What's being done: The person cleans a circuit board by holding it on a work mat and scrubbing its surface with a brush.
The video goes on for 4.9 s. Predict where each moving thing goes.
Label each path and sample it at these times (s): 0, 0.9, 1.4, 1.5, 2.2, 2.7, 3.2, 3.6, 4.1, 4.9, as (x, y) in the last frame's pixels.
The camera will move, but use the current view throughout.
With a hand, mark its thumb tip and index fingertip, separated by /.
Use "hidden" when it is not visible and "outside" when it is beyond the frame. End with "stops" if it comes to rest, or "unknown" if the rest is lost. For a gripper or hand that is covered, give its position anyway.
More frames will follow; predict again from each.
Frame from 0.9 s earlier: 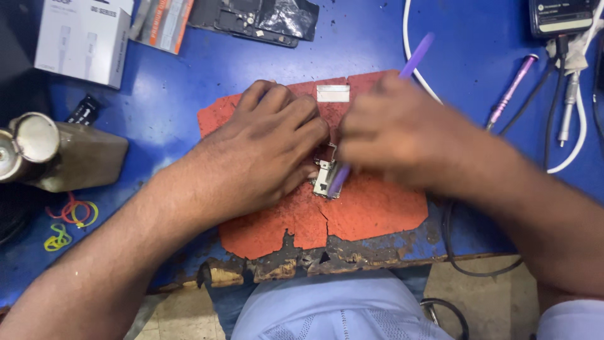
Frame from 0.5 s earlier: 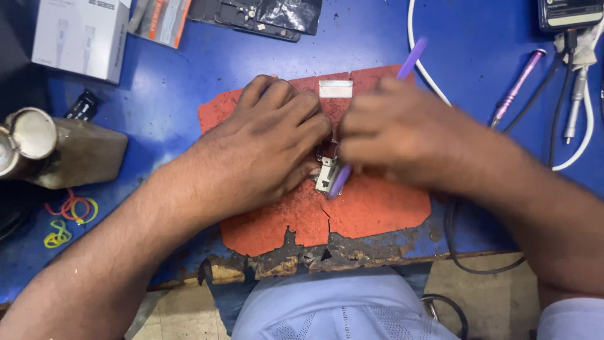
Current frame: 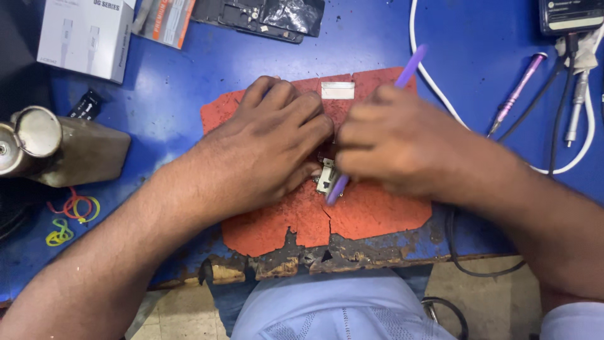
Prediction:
purple toothbrush: (377, 124) (372, 127) (390, 101) (374, 128) (399, 92) (384, 111) (371, 125) (395, 94) (381, 109) (379, 115)
right hand: (371, 161)/(364, 155) (370, 161)/(361, 156) (373, 145)/(365, 143) (368, 160)/(361, 156) (374, 151)/(373, 147) (369, 159)/(363, 154) (368, 156)/(359, 152) (367, 150)/(360, 146) (361, 165)/(358, 157) (370, 154)/(364, 150)

